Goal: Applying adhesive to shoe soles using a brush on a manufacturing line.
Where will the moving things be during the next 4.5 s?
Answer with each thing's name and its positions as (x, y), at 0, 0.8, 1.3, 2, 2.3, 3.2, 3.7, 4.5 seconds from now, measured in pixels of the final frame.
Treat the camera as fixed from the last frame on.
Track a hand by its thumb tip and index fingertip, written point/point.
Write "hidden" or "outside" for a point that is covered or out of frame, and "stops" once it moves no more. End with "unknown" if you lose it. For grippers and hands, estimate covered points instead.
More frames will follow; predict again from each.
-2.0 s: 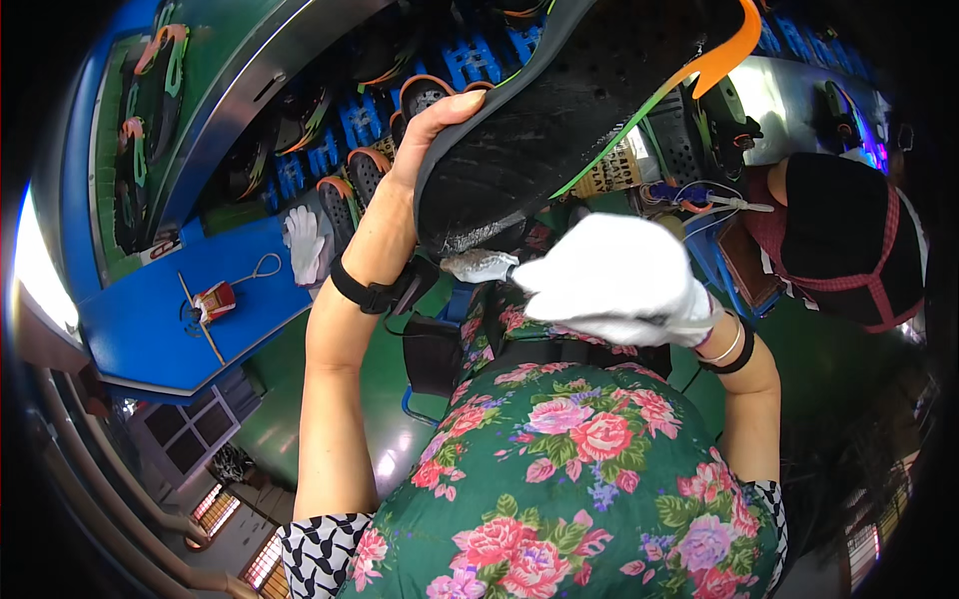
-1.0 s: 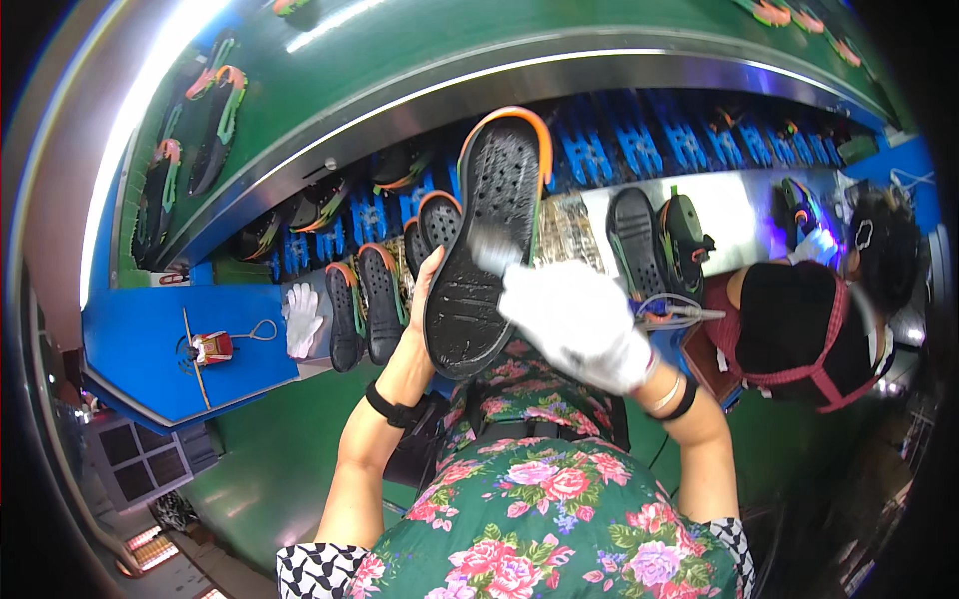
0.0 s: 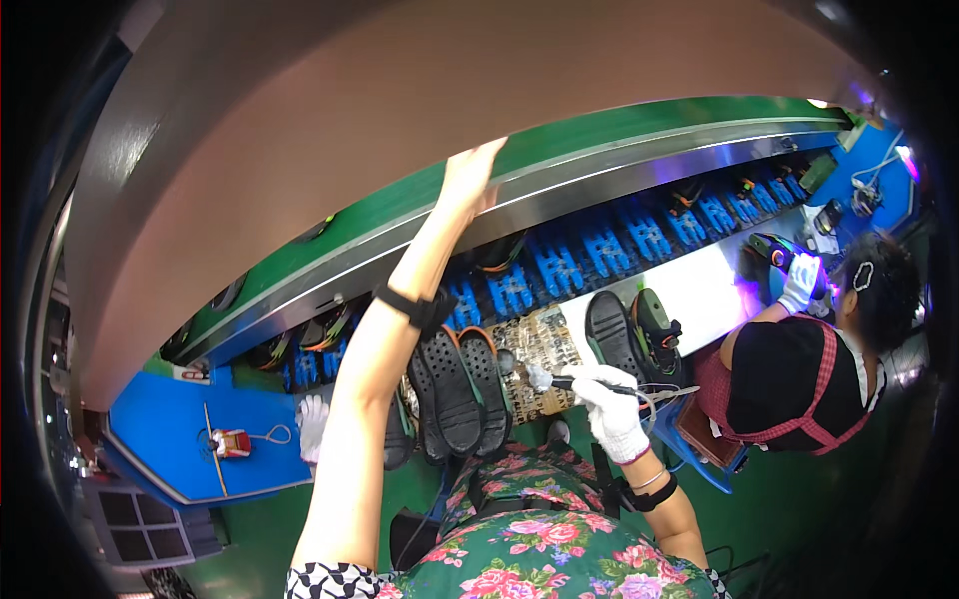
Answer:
glue brush with feed tube: (566, 382) (569, 425) (538, 432) (509, 370) (502, 384) (466, 441) (476, 433) (478, 462)
black sole with orange and green trim: hidden (417, 269) (474, 385) (489, 406) (481, 411) (451, 391) (441, 386) (436, 380)
left hand: (497, 128)/(479, 118) (414, 354)/(381, 312) (481, 439)/(497, 391) (431, 412)/(490, 383) (425, 417)/(489, 386) (401, 404)/(475, 397) (391, 403)/(478, 387) (397, 408)/(477, 385)
right hand: (580, 389)/(575, 375) (582, 432)/(574, 416) (551, 448)/(558, 441) (511, 419)/(500, 396) (504, 440)/(494, 426) (487, 466)/(476, 452) (488, 469)/(475, 458) (496, 484)/(487, 479)

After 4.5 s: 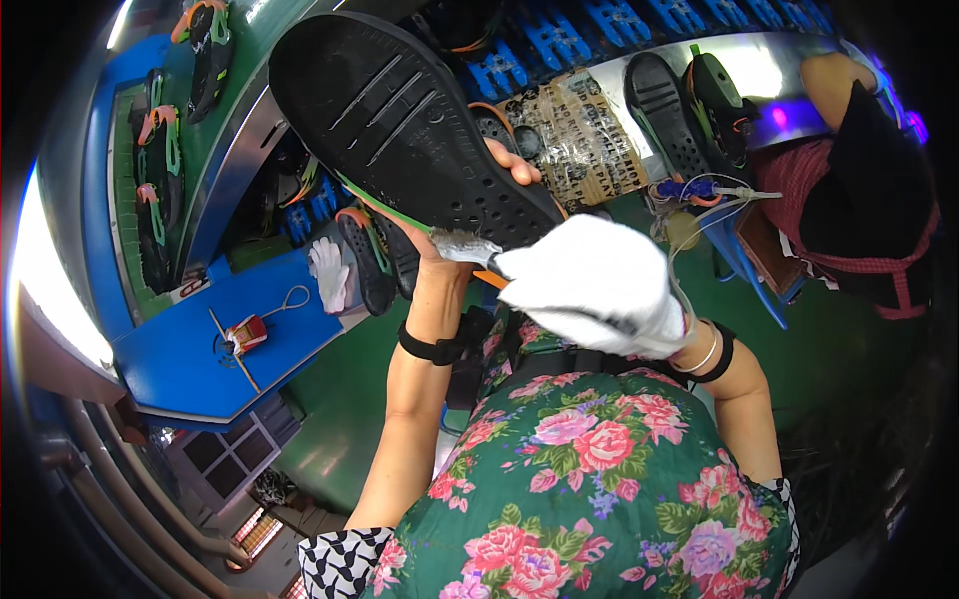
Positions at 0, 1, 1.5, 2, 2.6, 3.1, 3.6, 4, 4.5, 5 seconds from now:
glue brush with feed tube: (501, 262) (531, 255) (541, 244) (547, 244) (544, 266) (509, 292) (533, 284) (541, 284) (566, 260) (559, 254)
black sole with orange and green trim: (412, 142) (389, 138) (380, 126) (369, 118) (373, 128) (375, 130) (368, 137) (376, 136) (374, 134) (382, 125)
left hand: (363, 201)/(484, 137) (341, 178)/(452, 118) (338, 169)/(460, 113) (343, 154)/(460, 99) (317, 191)/(463, 105) (324, 217)/(472, 115) (323, 199)/(468, 120) (323, 199)/(477, 122) (337, 201)/(480, 126) (320, 186)/(471, 130)
right hand: (535, 297)/(515, 291) (561, 292)/(551, 275) (571, 288)/(561, 275) (577, 292)/(559, 276) (578, 324)/(551, 310) (555, 340)/(521, 336) (571, 347)/(538, 331) (586, 347)/(544, 330) (587, 304)/(579, 291) (582, 292)/(570, 280)

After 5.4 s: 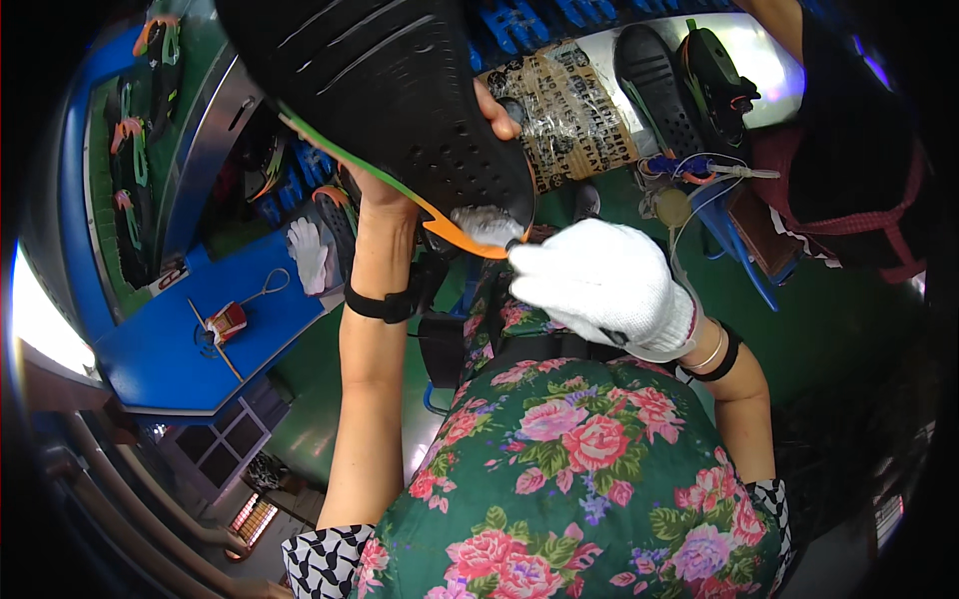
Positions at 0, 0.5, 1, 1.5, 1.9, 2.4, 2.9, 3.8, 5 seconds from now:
glue brush with feed tube: (517, 247) (512, 261) (510, 283) (557, 173) (545, 140) (528, 144) (444, 86) (462, 125) (486, 184)
black sole with orange and green trim: (402, 97) (458, 116) (546, 124) (492, 119) (482, 131) (493, 131) (504, 116) (431, 90) (370, 95)
left hand: (324, 122)/(468, 95) (325, 81)/(504, 57) (470, 55)/(541, 88) (421, 84)/(527, 95) (479, 147)/(521, 128) (399, 181)/(509, 146) (432, 176)/(517, 125) (379, 135)/(485, 66) (337, 123)/(438, 33)
right hand: (547, 291)/(525, 281) (553, 301)/(532, 293) (549, 319)/(521, 316) (588, 194)/(584, 173) (579, 177)/(565, 162) (568, 196)/(558, 177) (511, 188)/(435, 142) (510, 203)/(483, 172) (528, 243)/(504, 216)

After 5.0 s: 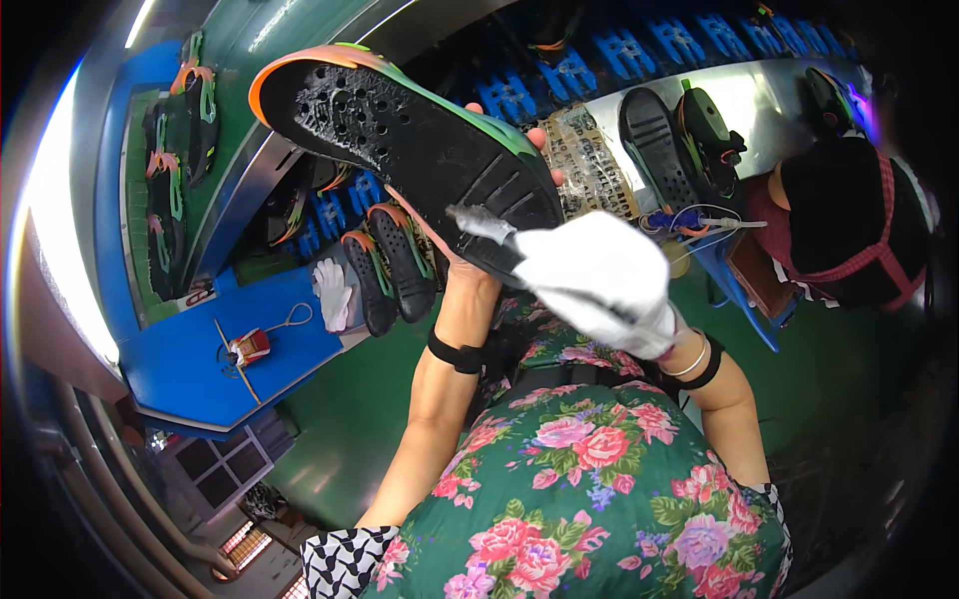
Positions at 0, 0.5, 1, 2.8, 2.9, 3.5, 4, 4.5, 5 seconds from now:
glue brush with feed tube: (515, 240) (524, 310) (525, 267) (516, 311) (516, 322) (643, 232) (631, 222) (607, 232) (654, 249)
black sole with orange and green trim: (420, 157) (430, 165) (457, 156) (492, 163) (482, 162) (365, 220) (316, 172) (254, 39) (254, 39)
left hand: (389, 177)/(477, 109) (381, 195)/(473, 119) (382, 184)/(496, 120) (432, 168)/(505, 149) (422, 170)/(506, 150) (361, 266)/(414, 272) (243, 274)/(396, 184) (284, 43)/outside unknown
right hand: (546, 286)/(530, 264) (549, 327)/(547, 317) (553, 306)/(536, 294) (548, 295)/(539, 281) (550, 311)/(545, 296) (663, 235)/(657, 217) (648, 227)/(638, 209) (626, 235)/(615, 218) (670, 257)/(665, 243)

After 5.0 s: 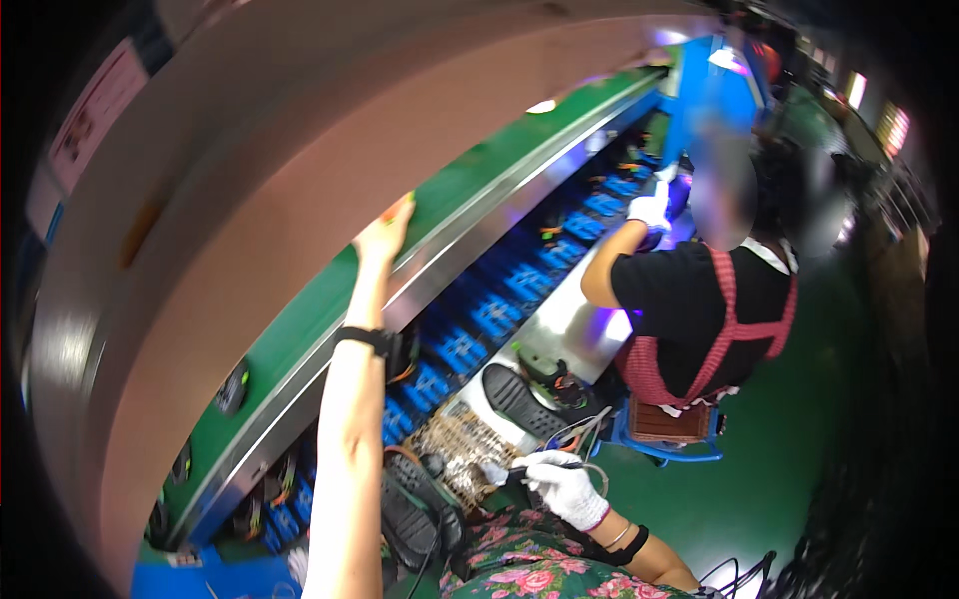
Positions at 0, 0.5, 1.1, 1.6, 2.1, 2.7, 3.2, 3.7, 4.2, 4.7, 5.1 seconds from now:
glue brush with feed tube: (518, 473) (503, 472) (443, 469) (397, 435) (394, 450) (389, 468) (396, 510) (411, 505) (417, 528) (430, 530) (441, 520)
black sole with orange and green trim: (402, 205) (314, 347) (422, 458) (418, 480) (415, 475) (394, 477) (380, 473) (367, 475) (354, 475) (341, 479) (338, 480)
left hand: (407, 202)/(387, 195) (291, 389)/(284, 376) (434, 499)/(434, 465) (381, 498)/(419, 455) (378, 497)/(427, 455) (384, 491)/(413, 471) (358, 497)/(410, 466) (339, 501)/(415, 470) (351, 507)/(401, 469) (347, 514)/(390, 463) (333, 503)/(385, 467)
right hand: (533, 472)/(524, 466) (516, 470)/(502, 464) (466, 479)/(458, 465) (430, 474)/(407, 462) (431, 487)/(408, 475) (421, 508)/(400, 495) (427, 527)/(407, 520) (439, 527)/(420, 521) (444, 545)/(428, 540) (452, 539)/(444, 532) (461, 530)/(455, 522)

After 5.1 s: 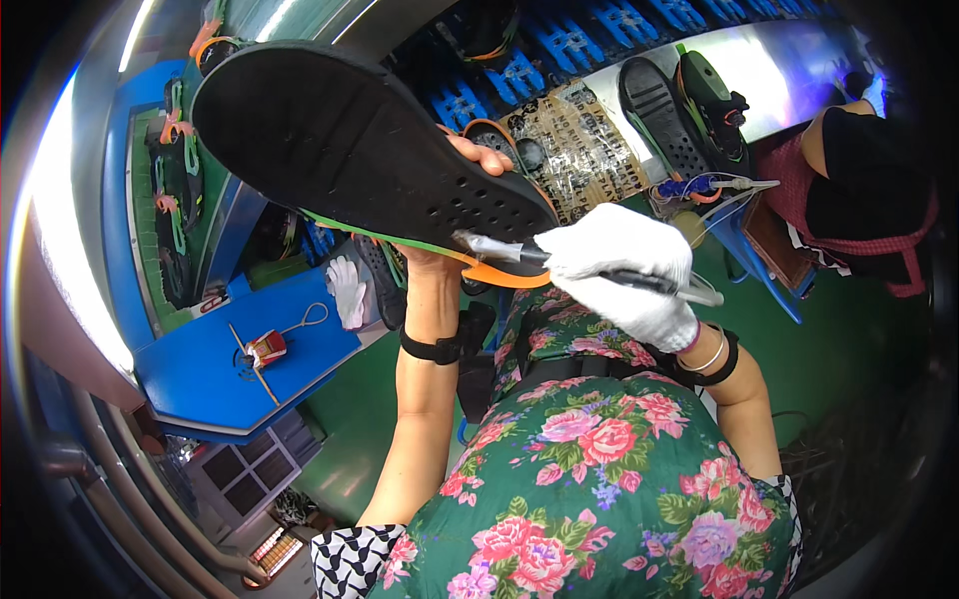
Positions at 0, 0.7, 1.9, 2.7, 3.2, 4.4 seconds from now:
glue brush with feed tube: (536, 256) (530, 268) (539, 273) (551, 268) (538, 277) (567, 233)
black sole with orange and green trim: (367, 157) (337, 166) (305, 131) (363, 113) (374, 106) (455, 110)
left hand: (360, 207)/(463, 147) (395, 179)/(454, 144) (358, 185)/(465, 138) (316, 195)/(458, 100) (334, 189)/(473, 101) (329, 130)/(496, 67)
right hand: (562, 282)/(561, 267) (562, 298)/(557, 281) (571, 318)/(563, 306) (584, 316)/(580, 304) (574, 322)/(558, 311) (593, 264)/(593, 257)

